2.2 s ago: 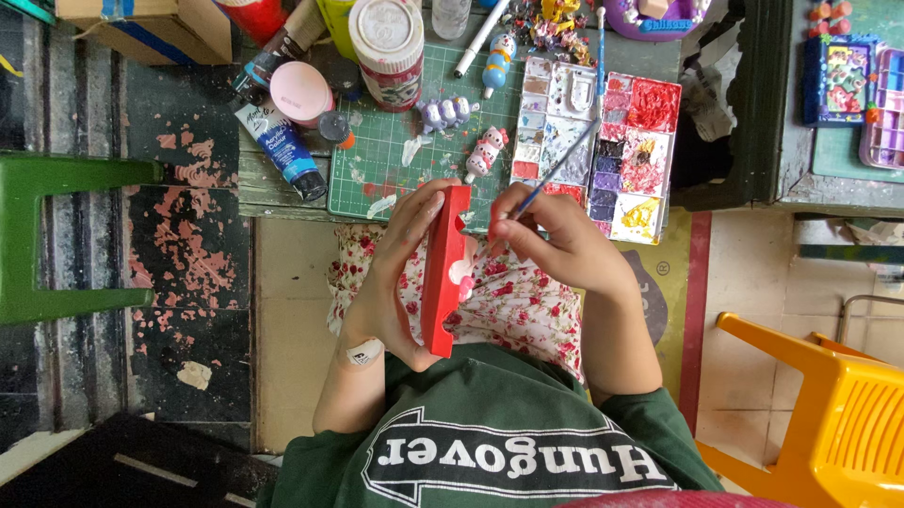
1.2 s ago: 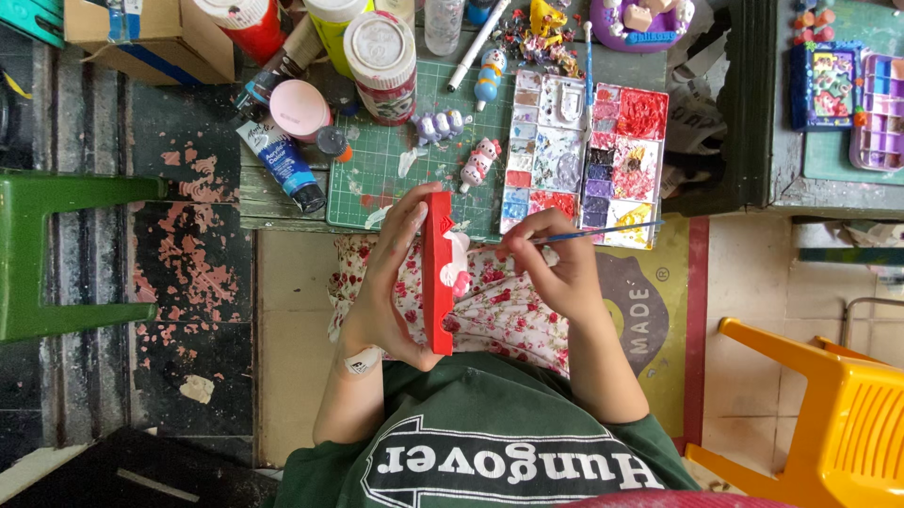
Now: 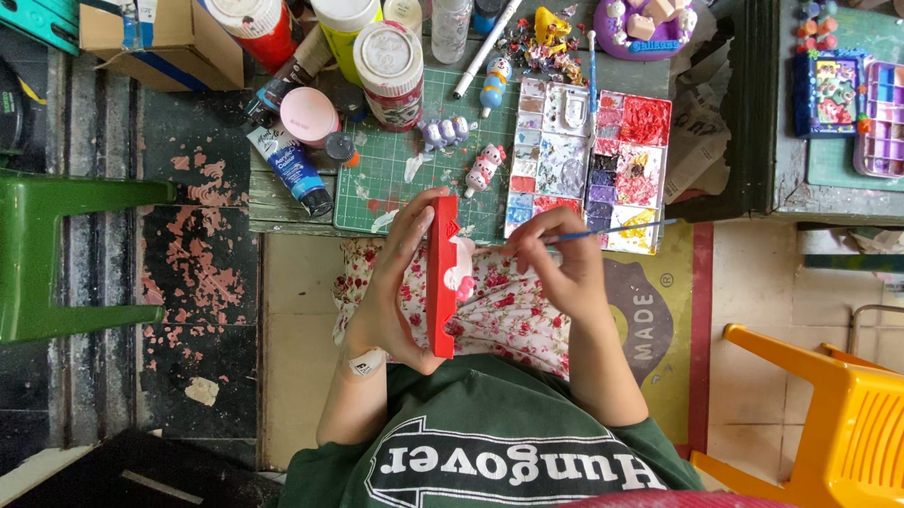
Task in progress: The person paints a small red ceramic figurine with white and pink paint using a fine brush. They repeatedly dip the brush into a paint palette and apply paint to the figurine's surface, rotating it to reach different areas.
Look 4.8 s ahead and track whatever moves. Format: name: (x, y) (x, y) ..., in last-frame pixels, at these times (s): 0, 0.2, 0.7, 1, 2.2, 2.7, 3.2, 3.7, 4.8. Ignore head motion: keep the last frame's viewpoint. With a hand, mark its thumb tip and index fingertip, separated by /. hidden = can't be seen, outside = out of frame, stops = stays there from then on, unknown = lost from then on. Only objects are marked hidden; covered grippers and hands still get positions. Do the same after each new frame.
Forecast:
red ceramic figurine with white cat decoration: (445, 277) (444, 277) (441, 274) (442, 273) (415, 231) (438, 230) (441, 229) (439, 227) (357, 226)
fine blue paintbrush: (576, 236) (570, 234) (565, 236) (572, 226) (611, 241) (560, 278) (555, 280) (544, 291) (579, 152)
left hand: (453, 354)/(431, 214) (454, 357)/(430, 211) (451, 356)/(427, 207) (453, 355)/(427, 212) (368, 248)/(411, 188) (369, 226)/(439, 190) (377, 222)/(455, 190) (378, 226)/(441, 190) (279, 241)/(365, 180)
right hand: (523, 242)/(527, 239) (517, 236)/(520, 235) (509, 243)/(513, 240) (523, 224)/(526, 224) (583, 228)/(575, 229) (523, 265)/(533, 258) (512, 260)/(521, 255) (493, 262)/(506, 257) (542, 154)/(547, 157)

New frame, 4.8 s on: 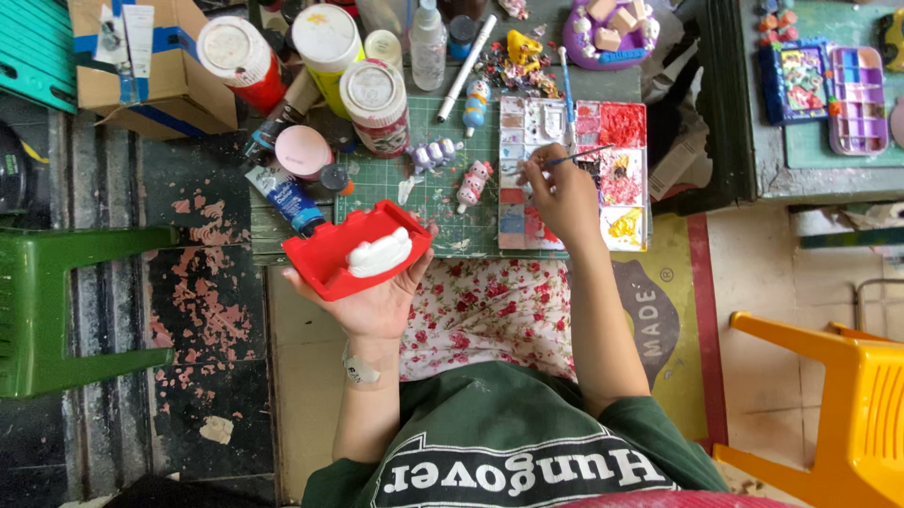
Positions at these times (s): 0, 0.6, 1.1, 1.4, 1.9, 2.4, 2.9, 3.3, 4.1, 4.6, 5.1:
red ceramic figurine with white cat decoration: (357, 250) (400, 245) (437, 249) stops
fine blue paintbrush: (565, 158) (582, 188) (539, 295) (543, 296) (546, 299) (544, 302) (551, 302) (556, 295) (552, 304) (574, 297) (577, 292)
left hand: (283, 272)/(361, 205) (323, 261)/(412, 209) (363, 261)/(442, 217) (367, 263)/(447, 220) (368, 264)/(454, 221) (367, 264)/(450, 222) (367, 265)/(448, 223) (365, 262)/(455, 220) (369, 266)/(454, 220) (366, 265)/(448, 220) (365, 262)/(446, 219)
right hand: (530, 164)/(535, 166) (562, 180)/(565, 181) (494, 286)/(508, 279) (491, 282)/(502, 276) (485, 283)/(498, 276) (483, 284)/(494, 279) (486, 285)/(500, 278) (506, 278)/(517, 274) (496, 282)/(506, 279) (521, 275)/(530, 270) (517, 269)/(527, 265)

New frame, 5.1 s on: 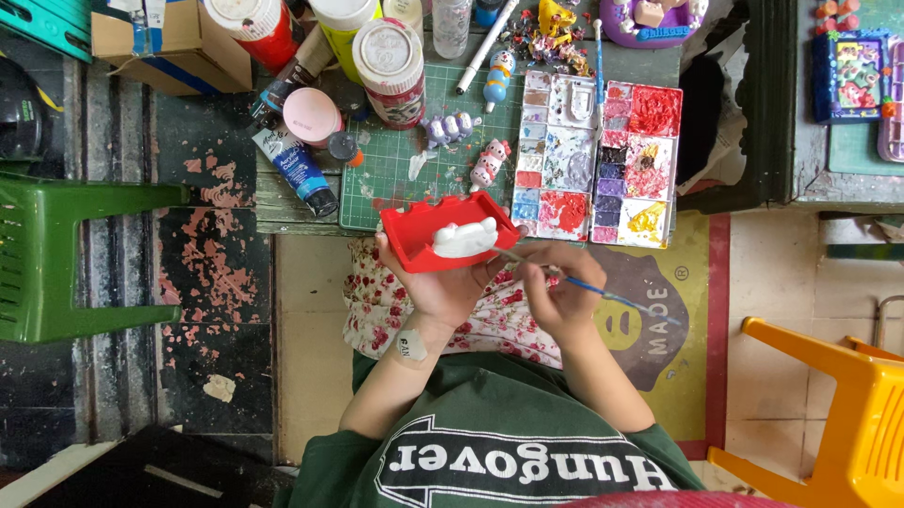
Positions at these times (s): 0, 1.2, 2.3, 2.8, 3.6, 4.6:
fine blue paintbrush: (586, 286) (567, 291) (581, 301) (577, 309) (586, 306) (582, 279)
left hand: (371, 237)/(457, 199) (372, 238)/(453, 201) (376, 233)/(458, 197) (372, 237)/(443, 198) (369, 241)/(446, 196) (372, 233)/(436, 188)
right hand: (526, 258)/(537, 254) (509, 269)/(521, 264) (539, 262)/(551, 259) (529, 268)/(543, 263) (542, 269)/(559, 263) (535, 252)/(542, 244)

